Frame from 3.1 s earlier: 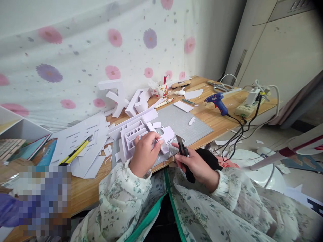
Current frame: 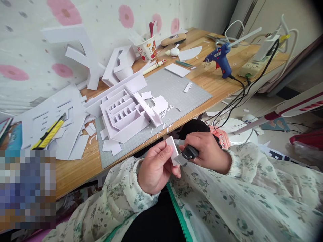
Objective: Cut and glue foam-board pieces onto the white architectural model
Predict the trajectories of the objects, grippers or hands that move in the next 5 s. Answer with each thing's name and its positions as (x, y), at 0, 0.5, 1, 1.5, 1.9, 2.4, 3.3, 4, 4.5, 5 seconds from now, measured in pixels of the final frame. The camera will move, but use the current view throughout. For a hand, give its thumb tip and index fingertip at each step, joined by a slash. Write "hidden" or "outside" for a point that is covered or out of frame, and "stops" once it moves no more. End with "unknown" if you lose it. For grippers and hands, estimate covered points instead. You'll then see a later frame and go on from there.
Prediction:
small white foam-board strip: (173, 151) (175, 154) (175, 154) (178, 158) (178, 158) (173, 152) (175, 154) (175, 154) (176, 156) (182, 166)
black utility knife: (189, 153) (188, 148) (189, 151) (188, 145) (189, 143) (190, 155) (190, 152) (190, 153) (189, 152) (189, 144)
left hand: (175, 145)/(176, 156) (176, 149)/(179, 154) (174, 147)/(178, 156) (176, 150)/(181, 154) (177, 149)/(179, 162) (174, 146)/(176, 156) (175, 146)/(178, 157) (174, 147)/(177, 158) (175, 149)/(179, 157) (180, 156)/(184, 169)
right hand: (182, 148)/(190, 153) (180, 146)/(188, 149) (181, 147)/(189, 151) (181, 143)/(187, 147) (183, 144)/(188, 147) (181, 150)/(190, 156) (182, 148)/(190, 153) (181, 148)/(190, 154) (180, 147)/(189, 153) (181, 142)/(186, 146)

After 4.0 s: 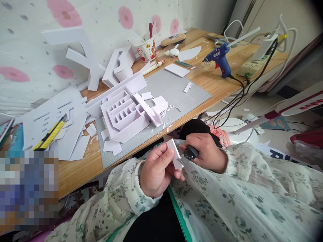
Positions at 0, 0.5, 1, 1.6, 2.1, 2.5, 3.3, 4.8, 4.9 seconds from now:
small white foam-board strip: (175, 154) (176, 156) (183, 166) (179, 161) (183, 166) (171, 149) (168, 148) (172, 154) (173, 156)
black utility knife: (190, 153) (189, 151) (189, 144) (189, 151) (188, 143) (194, 136) (185, 151) stops
left hand: (174, 147)/(177, 158) (175, 149)/(179, 156) (180, 156)/(184, 168) (177, 153)/(183, 156) (182, 156)/(184, 169) (171, 146)/(173, 151) (169, 142)/(170, 153) (171, 147)/(174, 156) (172, 148)/(175, 157)
right hand: (181, 148)/(190, 153) (180, 147)/(189, 152) (181, 142)/(187, 146) (179, 146)/(189, 152) (181, 142)/(187, 146) (180, 140)/(188, 145) (178, 150)/(181, 154) (180, 148)/(185, 153) (180, 148)/(185, 152)

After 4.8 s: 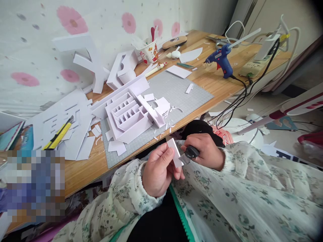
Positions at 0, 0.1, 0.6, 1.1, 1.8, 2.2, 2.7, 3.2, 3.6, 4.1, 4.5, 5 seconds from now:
small white foam-board strip: (175, 153) (176, 155) (178, 157) (180, 160) (181, 159) (182, 159) (180, 157) (170, 147) (152, 128) (153, 110) (154, 112) (159, 119)
black utility knife: (191, 153) (191, 151) (190, 148) (190, 145) (190, 147) (190, 144) (192, 140) (194, 142) (192, 137) (196, 134) stops
left hand: (175, 146)/(178, 156) (175, 147)/(178, 156) (177, 149)/(181, 155) (180, 151)/(183, 161) (181, 150)/(184, 160) (181, 151)/(184, 161) (179, 151)/(181, 163) (168, 145)/(172, 151) (151, 126)/(149, 126) (150, 108)/(148, 107) (151, 109)/(148, 108) (155, 113)/(155, 116)
right hand: (183, 148)/(188, 152) (183, 147)/(188, 152) (183, 145)/(187, 149) (184, 144)/(186, 147) (184, 146)/(184, 148) (183, 143)/(185, 147) (183, 140)/(187, 145) (178, 151)/(181, 152) (174, 145)/(177, 148) (179, 140)/(180, 144) stops

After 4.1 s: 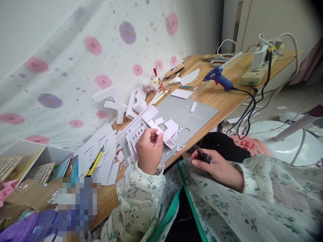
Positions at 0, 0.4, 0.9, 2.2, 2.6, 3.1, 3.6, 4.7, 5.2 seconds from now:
small white foam-board strip: (163, 136) (164, 137) (169, 142) (169, 144) (169, 143) (157, 142) (160, 156) (177, 173) (178, 174)
black utility knife: (203, 156) (203, 156) (203, 157) (202, 144) (171, 113) (183, 113) stops
blue hot glue gun: (217, 77) (217, 77) (217, 77) (217, 77) (217, 77) (216, 77) (232, 85) (218, 156) (218, 155)
left hand: (160, 134)/(159, 133) (161, 135)/(158, 134) (165, 138)/(166, 140) (165, 139)/(167, 141) (165, 138)/(166, 142) (148, 136)/(151, 138) (153, 154)/(156, 154) (168, 160)/(171, 164) (170, 160)/(172, 165)
right hand: (191, 161)/(194, 165) (191, 161)/(195, 165) (191, 162)/(195, 165) (195, 144)/(197, 146) (176, 118)/(177, 113) (221, 84)/(230, 72) (221, 98)/(222, 94) (213, 172)/(207, 159) (212, 171)/(207, 159)

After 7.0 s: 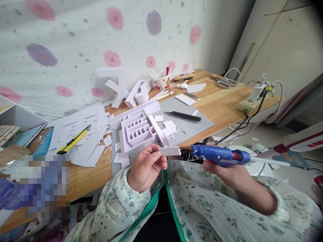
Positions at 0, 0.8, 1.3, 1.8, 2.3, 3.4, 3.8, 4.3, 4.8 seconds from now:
small white foam-board strip: (170, 151) (167, 148) (171, 148) (171, 147) (170, 146) (154, 139) (151, 133) (158, 133) (160, 135)
blue hot glue gun: (218, 155) (219, 157) (221, 157) (219, 158) (213, 162) (226, 100) (222, 95) (226, 97) (226, 97)
left hand: (162, 153)/(160, 151) (161, 152)/(158, 151) (169, 156)/(166, 157) (169, 156)/(166, 158) (169, 155)/(165, 157) (147, 143)/(144, 147) (143, 138)/(141, 139) (148, 131)/(147, 131) (151, 132)/(153, 132)
right hand: (203, 163)/(203, 158) (204, 163)/(208, 163) (203, 157)/(211, 163) (202, 158)/(210, 165) (200, 161)/(204, 166) (218, 107)/(221, 109) (220, 103)/(225, 100) (173, 127)/(169, 129) (161, 132)/(157, 134)

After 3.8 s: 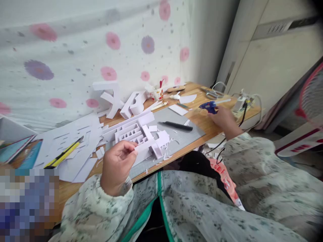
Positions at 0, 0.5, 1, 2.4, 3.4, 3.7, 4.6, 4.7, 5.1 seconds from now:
small white foam-board strip: (143, 147) (150, 146) (153, 148) (156, 150) (159, 152) stops
left hand: (136, 152)/(134, 154) (140, 145)/(140, 145) (144, 145)/(146, 145) (152, 147)/(155, 150) (155, 151)/(158, 155) (156, 153)/(159, 157) (157, 154)/(157, 151) stops
right hand: (209, 115)/(213, 112) (166, 140)/(161, 142) (154, 144)/(150, 147) stops

